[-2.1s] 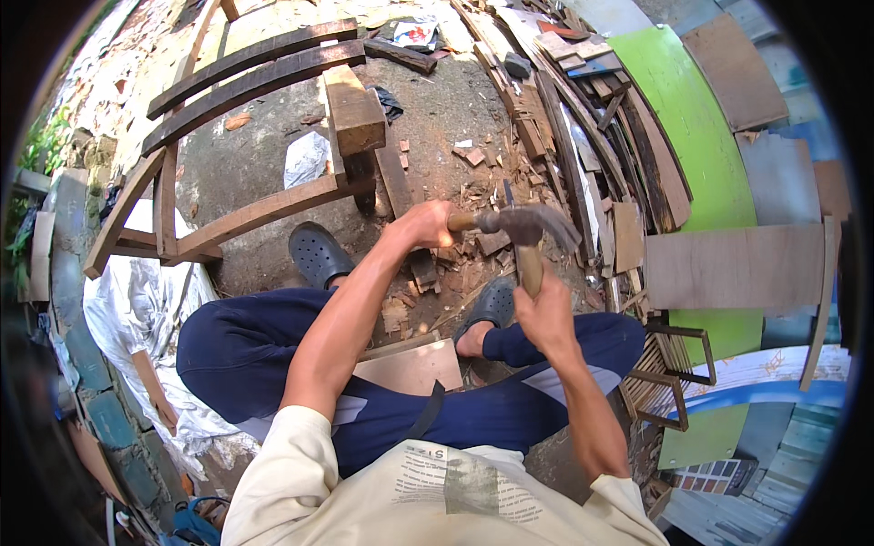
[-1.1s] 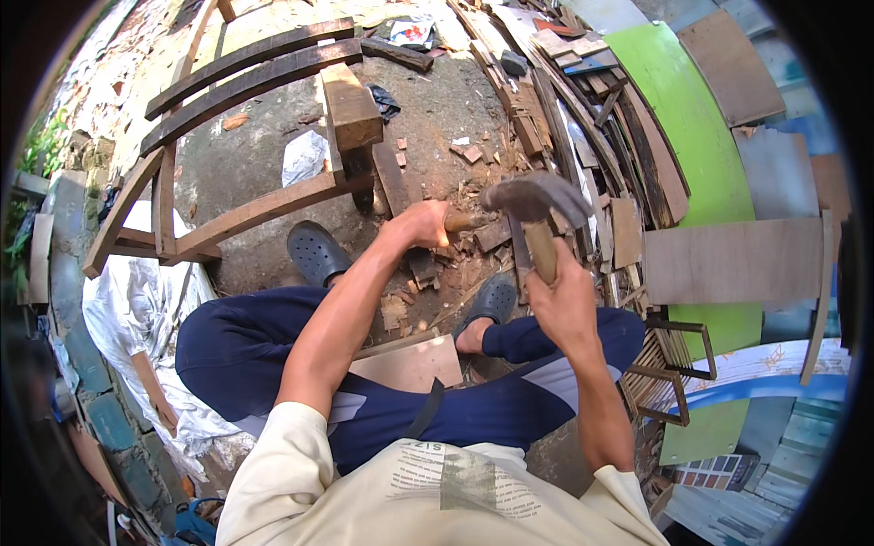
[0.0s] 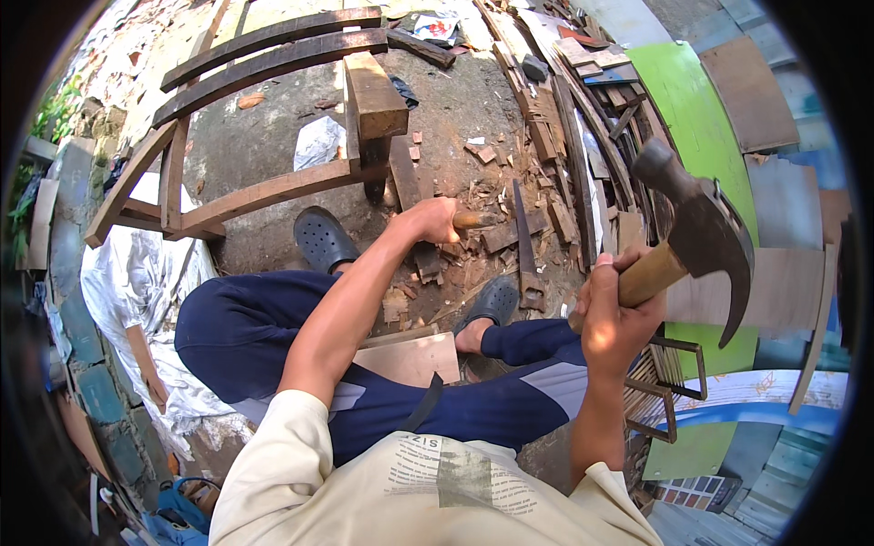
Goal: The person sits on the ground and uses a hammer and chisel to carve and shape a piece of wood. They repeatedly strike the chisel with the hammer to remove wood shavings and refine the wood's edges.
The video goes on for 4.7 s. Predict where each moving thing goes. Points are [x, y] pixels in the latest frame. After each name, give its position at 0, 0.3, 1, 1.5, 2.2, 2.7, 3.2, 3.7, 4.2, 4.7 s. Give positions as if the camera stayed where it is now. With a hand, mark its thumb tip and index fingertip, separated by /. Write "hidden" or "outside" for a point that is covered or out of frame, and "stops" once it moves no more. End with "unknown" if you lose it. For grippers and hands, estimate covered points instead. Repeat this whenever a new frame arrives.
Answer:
claw hammer with wooden handle: [669, 259] [550, 227] [622, 270] [510, 241] [615, 229] [642, 239] [604, 254] [505, 226] [500, 216] [503, 207]
long knife (machete) with wooden handle: [462, 220] [460, 219] [459, 214] [455, 216] [453, 213] [450, 209] stops
right hand: [585, 272]/[591, 271] [540, 272]/[550, 255] [565, 248]/[576, 248] [509, 277]/[521, 264] [556, 269]/[569, 264] [568, 253]/[574, 252] [525, 248]/[540, 239] [503, 250]/[514, 241] [503, 254]/[512, 237] [502, 252]/[511, 234]

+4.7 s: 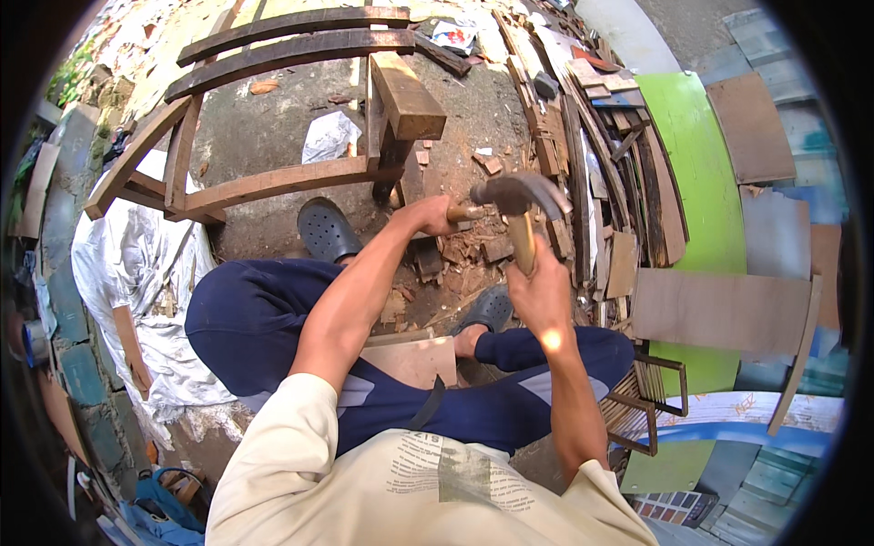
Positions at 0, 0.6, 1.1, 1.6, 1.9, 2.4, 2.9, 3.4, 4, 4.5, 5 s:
claw hammer with wooden handle: [519, 220] [594, 203] [525, 227] [493, 245] [543, 224] [543, 279] [525, 287] [526, 285] [541, 295] [556, 296] [553, 296]
long knife (machete) with wooden handle: [455, 214] [450, 209] [447, 216] [442, 216] [440, 215] [444, 217] [437, 220] [457, 234] [476, 248] [449, 214] [482, 254]
left hand: [453, 233]/[451, 223] [449, 228]/[447, 219] [449, 233]/[450, 224] [445, 227]/[445, 221] [443, 230]/[443, 223] [467, 225]/[460, 220] [458, 220]/[440, 229] [478, 230]/[460, 236] [486, 241]/[470, 247] [481, 218]/[467, 227] [499, 248]/[483, 253]
right hand: [515, 262]/[524, 246] [550, 239]/[560, 233] [500, 258]/[509, 244] [492, 273]/[499, 259] [507, 255]/[516, 245] [522, 304]/[524, 295] [501, 311]/[505, 305] [498, 308]/[502, 297] [507, 312]/[510, 311] [516, 314]/[518, 312] [516, 316]/[519, 313]

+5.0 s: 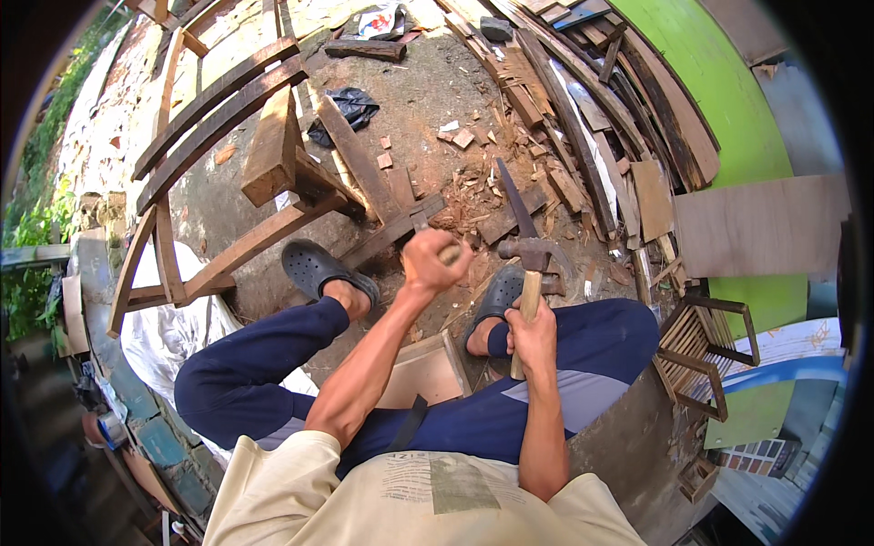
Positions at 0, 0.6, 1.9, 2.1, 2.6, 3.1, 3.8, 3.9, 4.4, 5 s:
claw hammer with wooden handle: [531, 287] [530, 284] [438, 238] [440, 205] [450, 186] [442, 245] [478, 294] stops
long knife (machete) with wooden handle: [447, 254] [435, 309] [333, 256] [333, 255] [333, 254] [337, 254] [369, 275] [372, 277] [386, 274] [390, 274]
left hand: [465, 241]/[450, 252] [450, 304]/[436, 304] [340, 229]/[351, 254] [341, 228]/[353, 252] [341, 229]/[350, 252] [349, 230]/[357, 252] [387, 254]/[387, 275] [389, 256]/[387, 276] [406, 255]/[404, 273] [410, 255]/[404, 275]
right hand: [510, 310]/[514, 305] [510, 309]/[515, 305] [429, 247]/[441, 252] [429, 218]/[435, 231] [440, 197]/[446, 209] [441, 257]/[447, 257] [452, 241]/[478, 224] [440, 240]/[462, 224] [447, 244]/[460, 220] [452, 238]/[463, 225]

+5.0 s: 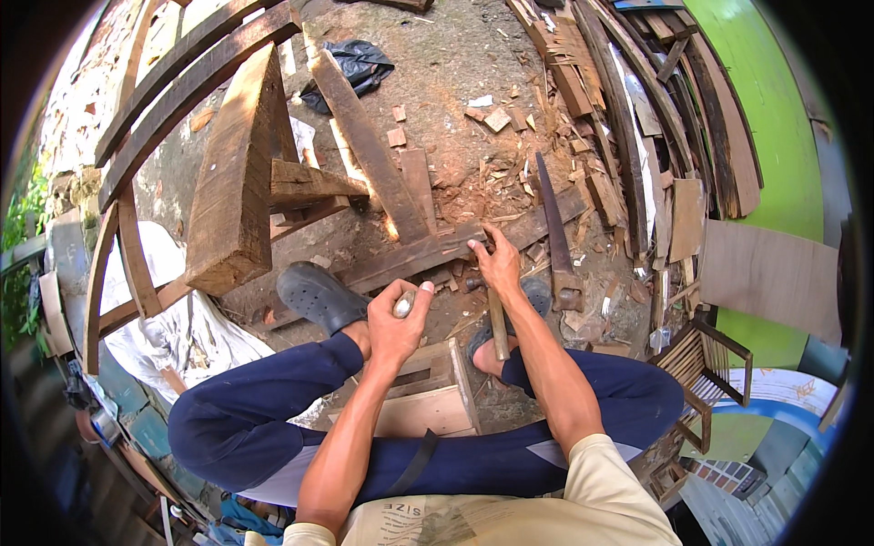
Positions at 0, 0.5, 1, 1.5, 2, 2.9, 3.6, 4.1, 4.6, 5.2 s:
claw hammer with wooden handle: [496, 313] [496, 313] [496, 313] [497, 312] [505, 283] [494, 217] [527, 273] [491, 311] [471, 302] [448, 293]
long knife (machete) with wooden handle: [403, 304] [402, 305] [395, 300] [401, 289] [385, 273] [373, 260] [394, 272] [408, 301] [553, 323] [592, 287]
dark wooden plank with notched end: [389, 266] [390, 264] [385, 264] [400, 304] stops
left hand: [429, 284]/[419, 304] [428, 284]/[418, 305] [421, 279]/[415, 299] [425, 274]/[418, 293] [404, 263]/[397, 283] [390, 250]/[389, 271] [415, 273]/[404, 281] [443, 310]/[410, 299] [534, 354]/[536, 295] [434, 302]/[416, 279]
right hand: [471, 241]/[485, 225] [485, 188]/[469, 221] [483, 190]/[472, 214] [490, 279]/[505, 283] [500, 278]/[514, 267] [493, 231]/[517, 197] [508, 271]/[518, 260] [484, 286]/[491, 280] [538, 346]/[548, 307] [632, 293]/[615, 297]

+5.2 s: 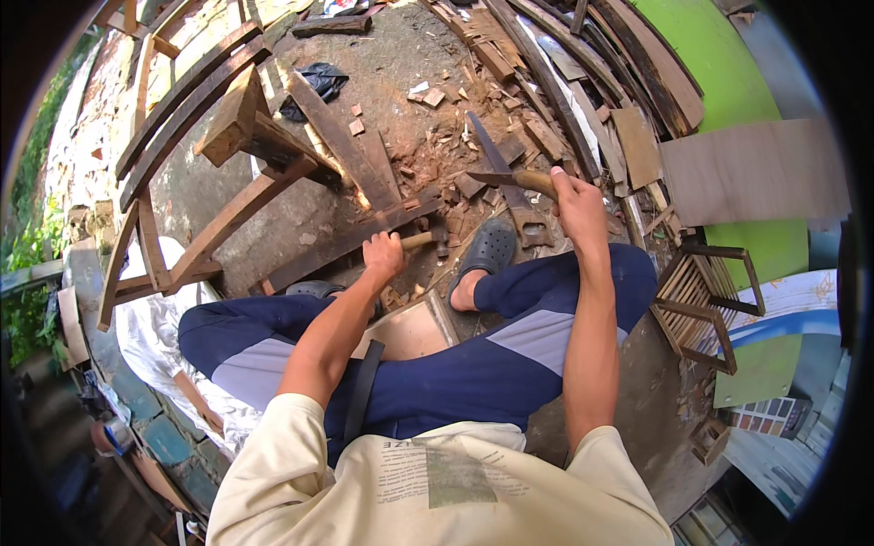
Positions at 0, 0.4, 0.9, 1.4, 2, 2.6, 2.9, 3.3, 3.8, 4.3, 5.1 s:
long knife (machete) with wooden handle: [519, 179] [519, 172] [534, 159] [515, 157] [439, 180] [446, 187] [434, 190] [434, 184] [422, 177] [424, 184] [426, 188]
dark wooden plank with notched end: [350, 240] [361, 170] [407, 143] [373, 148] [286, 179] [275, 175] [271, 154] [276, 149] [283, 144] [293, 146] [290, 141]
left hand: [409, 259]/[391, 242] [431, 223]/[409, 196] [436, 220]/[423, 194] [404, 189]/[374, 171] [384, 223]/[357, 203] [387, 229]/[355, 213] [391, 217]/[358, 205] [381, 216]/[346, 205] stops
right hand: [553, 169]/[549, 189] [560, 165]/[555, 186] [572, 163]/[571, 178] [564, 160]/[547, 179] [473, 206]/[458, 204] [455, 240]/[457, 241] [443, 234]/[447, 235] [442, 223]/[449, 227] [425, 212]/[431, 218] [428, 216]/[433, 222] [419, 212]/[424, 217]

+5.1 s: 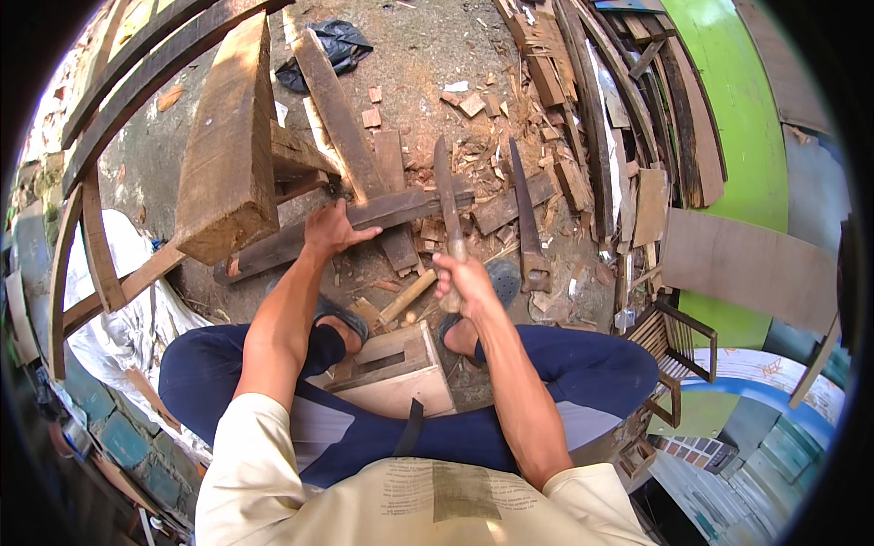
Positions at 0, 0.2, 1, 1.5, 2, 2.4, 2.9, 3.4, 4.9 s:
long knife (machete) with wooden handle: [451, 225] [508, 168] [446, 221] [444, 221] [538, 193] [501, 180] [545, 181] [554, 180] [440, 237]
right hand: [438, 254]/[442, 259] [470, 230]/[474, 242] [433, 266]/[439, 275] [436, 263]/[441, 272] [468, 243]/[469, 257] [461, 241]/[466, 252] [483, 242]/[485, 254] [475, 243]/[476, 250] [422, 273]/[422, 281]

